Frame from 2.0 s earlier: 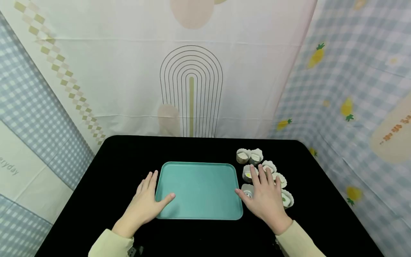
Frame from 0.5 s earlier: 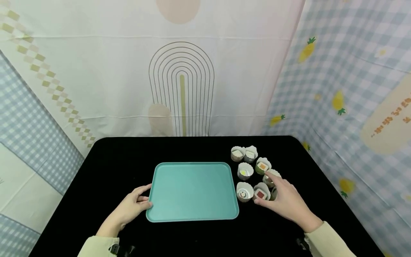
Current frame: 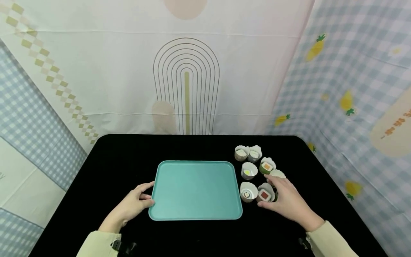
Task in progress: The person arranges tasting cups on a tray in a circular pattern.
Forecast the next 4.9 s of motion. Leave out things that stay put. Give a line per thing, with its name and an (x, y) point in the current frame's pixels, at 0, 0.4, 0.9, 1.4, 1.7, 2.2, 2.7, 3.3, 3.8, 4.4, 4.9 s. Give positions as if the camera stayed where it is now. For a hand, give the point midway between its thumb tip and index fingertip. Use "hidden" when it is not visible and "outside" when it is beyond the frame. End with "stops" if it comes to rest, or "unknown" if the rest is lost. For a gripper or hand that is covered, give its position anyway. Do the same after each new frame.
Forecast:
paper cup with red-centered sushi: (266, 193) (266, 193) (266, 193) (265, 194) (267, 191) (260, 179) (224, 174) (206, 172) (200, 169) (196, 165) (196, 165)
right hand: (263, 189) (263, 190) (264, 191) (264, 192) (266, 188) (259, 176) (223, 172) (205, 171) (202, 168) stops

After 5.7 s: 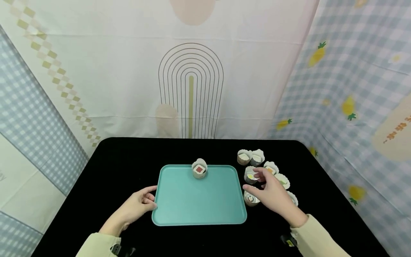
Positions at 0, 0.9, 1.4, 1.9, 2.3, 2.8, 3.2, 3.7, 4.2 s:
paper cup with small multicolored sushi: (251, 198) (252, 196) (253, 196) (253, 195) (254, 194) (250, 186) (237, 185) (227, 185) (221, 184)
right hand: (249, 177) (253, 194) (252, 197) (251, 198) (251, 196) (247, 187) (234, 186) (225, 187) (220, 187)

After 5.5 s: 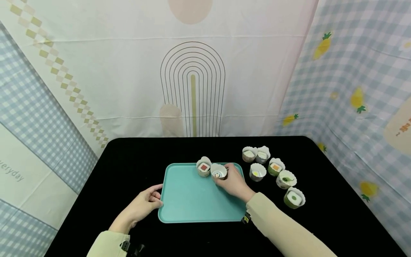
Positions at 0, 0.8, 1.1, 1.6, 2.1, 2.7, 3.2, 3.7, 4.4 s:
green paper cup with green-centered sushi: (294, 198) (294, 198) (294, 198) (294, 198) (294, 198) (294, 197) (294, 197) (294, 199) (267, 195)
right hand: (220, 173) (231, 175) (250, 174) (292, 175) (299, 189) (293, 196) (292, 198) (292, 199) (264, 196)

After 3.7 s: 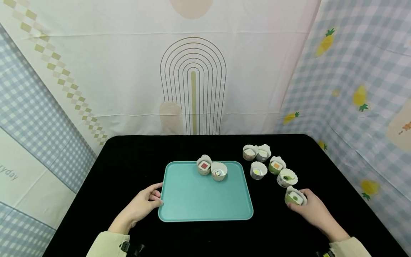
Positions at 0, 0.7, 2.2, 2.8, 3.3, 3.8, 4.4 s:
green paper cup with green-centered sushi: (295, 198) (268, 194) (227, 185) stops
right hand: (293, 198) (265, 195) (226, 187) (227, 187) (227, 186) (229, 185) (258, 173)

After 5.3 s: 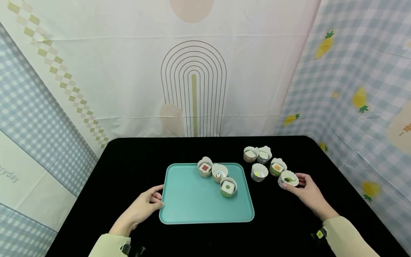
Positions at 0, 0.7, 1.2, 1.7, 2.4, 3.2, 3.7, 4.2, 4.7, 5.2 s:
paper cup with leafy green garnish: (288, 180) (287, 181) (290, 181) (266, 188) (235, 205) (227, 203) stops
right hand: (291, 179) (286, 182) (288, 182) (263, 189) (234, 207) (231, 208) (241, 201) (269, 177) (281, 166) (280, 165)

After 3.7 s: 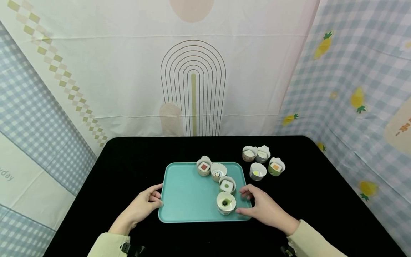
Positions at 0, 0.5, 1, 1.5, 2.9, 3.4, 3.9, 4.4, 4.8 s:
green paper cup with orange-centered sushi: (276, 166) (276, 166) (276, 166) (277, 167) (283, 164) (248, 168) (207, 198) (205, 205) (205, 204)
right hand: (239, 200) (268, 176) (279, 166) (278, 164) (281, 165) (243, 169) (206, 199) (206, 206) (204, 202)

